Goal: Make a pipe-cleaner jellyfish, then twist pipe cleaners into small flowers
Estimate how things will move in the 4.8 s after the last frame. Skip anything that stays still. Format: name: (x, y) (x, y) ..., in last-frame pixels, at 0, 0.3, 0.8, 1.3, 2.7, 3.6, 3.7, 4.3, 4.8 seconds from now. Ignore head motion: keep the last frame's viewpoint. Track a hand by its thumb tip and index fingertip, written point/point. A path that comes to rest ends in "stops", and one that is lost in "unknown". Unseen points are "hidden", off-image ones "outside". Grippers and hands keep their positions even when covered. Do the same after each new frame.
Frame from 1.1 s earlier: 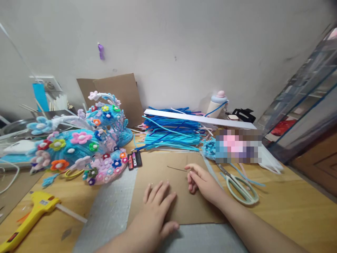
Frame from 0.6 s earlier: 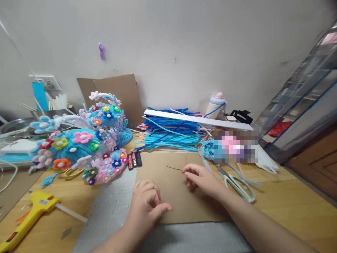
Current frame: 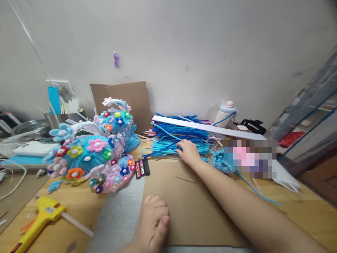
royal blue pipe cleaner: hidden (182, 148) (176, 203) (184, 204) (181, 165) stops
light blue pipe cleaner: hidden hidden hidden hidden (182, 146) (183, 209) (187, 206) (194, 206) (191, 205)
light blue pipe cleaner: hidden hidden hidden hidden (182, 145) (184, 204) (187, 203) (194, 202) (191, 202)
left hand: (168, 217)/(167, 233) (167, 203)/(168, 221) (166, 207)/(172, 202) (172, 209)/(170, 215) (165, 210)/(169, 211) (160, 188)/(160, 184) (158, 187)/(159, 186) (162, 192)/(163, 183) (173, 206)/(177, 209)
right hand: (178, 149)/(176, 148) (177, 147)/(175, 147) (182, 205)/(180, 211) (199, 201)/(195, 211) (179, 147)/(177, 147) (194, 217)/(196, 227) (199, 216)/(201, 226) (206, 209)/(207, 218) (197, 208)/(190, 202)

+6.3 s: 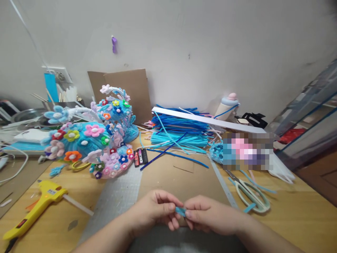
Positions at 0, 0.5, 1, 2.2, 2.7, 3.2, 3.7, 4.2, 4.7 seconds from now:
navy blue pipe cleaner: (164, 151) (164, 151) (168, 142) stops
light blue pipe cleaner: (182, 213) (181, 196) (181, 194) (183, 188) (173, 193) (173, 194) (178, 198) (178, 194) (194, 206)
light blue pipe cleaner: (182, 210) (182, 194) (188, 192) (202, 187) (179, 191) (178, 192) (184, 197) (182, 193) (195, 173)
pair of translucent glue sticks: hidden hidden hidden (186, 175) (188, 185) (188, 184) (185, 182) (178, 176) (172, 175)
left hand: (178, 207)/(181, 207) (168, 182)/(169, 182) (177, 150)/(177, 146) (187, 193)/(182, 198) (182, 196)/(178, 212) (182, 193)/(178, 211) (181, 190)/(178, 206) (175, 185)/(170, 199) (170, 182)/(169, 193)
right hand: (183, 213)/(192, 229) (183, 197)/(188, 209) (185, 194)/(188, 203) (185, 188)/(186, 200) (178, 201)/(182, 214) (179, 200)/(184, 214) (180, 202)/(184, 214) (181, 195)/(182, 205) (194, 175)/(190, 177)

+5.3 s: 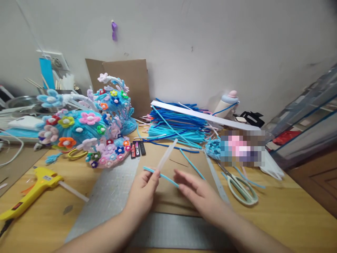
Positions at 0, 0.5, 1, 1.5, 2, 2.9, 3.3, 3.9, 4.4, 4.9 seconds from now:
light blue pipe cleaner: (174, 183) (177, 169) (188, 216) (184, 226) (163, 176) (181, 220) (182, 222) (161, 178) (163, 179) (163, 182)
pair of translucent glue sticks: (164, 159) (138, 144) (184, 179) (190, 188) (176, 171) (181, 175) (181, 179) (173, 173) (174, 173) (178, 176)
left hand: (159, 170)/(157, 179) (142, 154)/(139, 167) (175, 187)/(172, 197) (179, 195)/(179, 210) (174, 178)/(180, 185) (170, 184)/(168, 198) (173, 185)/(177, 199) (168, 178)/(165, 193) (167, 182)/(168, 193) (171, 182)/(169, 193)
right hand: (180, 185)/(173, 174) (193, 164)/(196, 171) (174, 197)/(170, 197) (179, 189)/(173, 189) (168, 178)/(170, 183) (178, 169)/(178, 174) (172, 177)/(173, 183) (164, 184)/(167, 182) (166, 182)/(170, 182) (170, 180)/(171, 182)

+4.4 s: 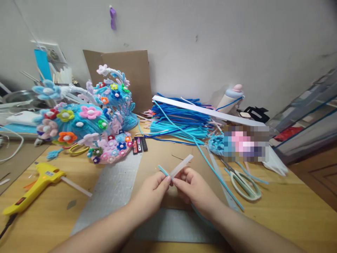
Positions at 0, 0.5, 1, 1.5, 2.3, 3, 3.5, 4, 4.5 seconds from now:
light blue pipe cleaner: (166, 174) (167, 177) (180, 183) (176, 185) (170, 177) (166, 177) (166, 171) (178, 190) (172, 182)
pair of translucent glue sticks: (178, 169) (182, 171) (186, 172) (188, 175) (183, 171) (178, 173) (178, 167) (197, 208) (196, 215)
left hand: (171, 177)/(171, 188) (176, 178)/(173, 188) (175, 181)/(177, 189) (177, 185)/(185, 189) (174, 179)/(173, 193) (173, 180)/(182, 188) (173, 173)/(177, 181) (180, 198)/(172, 211) (173, 186)/(173, 192)
right hand: (171, 177)/(174, 177) (175, 175)/(175, 177) (183, 172)/(179, 174) (181, 183)/(175, 185) (175, 174)/(173, 168) (176, 185)/(169, 183) (174, 178)/(172, 184) (180, 194)/(185, 200) (179, 189)/(178, 195)

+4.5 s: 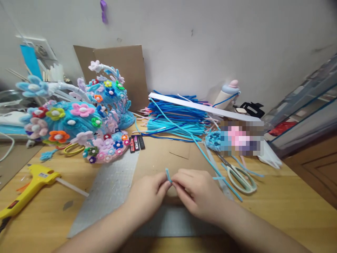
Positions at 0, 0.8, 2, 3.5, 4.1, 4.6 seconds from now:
light blue pipe cleaner: (170, 179) (175, 203) (166, 171) (172, 187) (180, 180) (182, 171)
pair of translucent glue sticks: (194, 210) (192, 221) (172, 163) (181, 194) (194, 195) (191, 201)
left hand: (171, 182)/(171, 189) (177, 213)/(160, 220) (168, 167)/(161, 182) (172, 194)/(164, 202) (173, 190)/(167, 198) (174, 194)/(167, 201)
right hand: (177, 186)/(176, 191) (176, 209)/(180, 213) (173, 177)/(170, 178) (178, 178)/(176, 180) (186, 164)/(187, 169) (197, 153)/(194, 159)

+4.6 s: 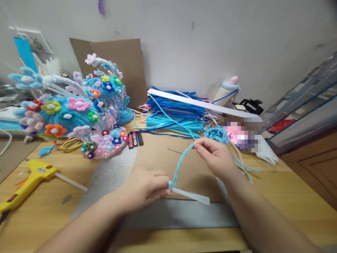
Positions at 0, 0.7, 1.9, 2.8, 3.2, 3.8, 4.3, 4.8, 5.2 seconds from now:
light blue pipe cleaner: (179, 166) (176, 184) (168, 173) (174, 169) (174, 177) (162, 169) (162, 167) (165, 172) (171, 190)
pair of translucent glue sticks: (187, 195) (171, 156) (172, 159) (140, 134) (172, 158) (175, 165) (174, 162) (172, 159) (184, 200)
left hand: (170, 189)/(163, 195) (162, 163)/(158, 176) (166, 167)/(165, 179) (137, 141)/(135, 154) (161, 163)/(157, 176) (168, 171)/(164, 184) (167, 169)/(165, 181) (166, 164)/(161, 180) (173, 198)/(164, 211)
right hand: (193, 149)/(191, 155) (171, 191)/(164, 175) (166, 174)/(169, 189) (176, 176)/(178, 186) (179, 170)/(170, 167) (164, 176)/(163, 179) (164, 171)/(167, 180) (166, 176)/(169, 185) (173, 190)/(177, 196)

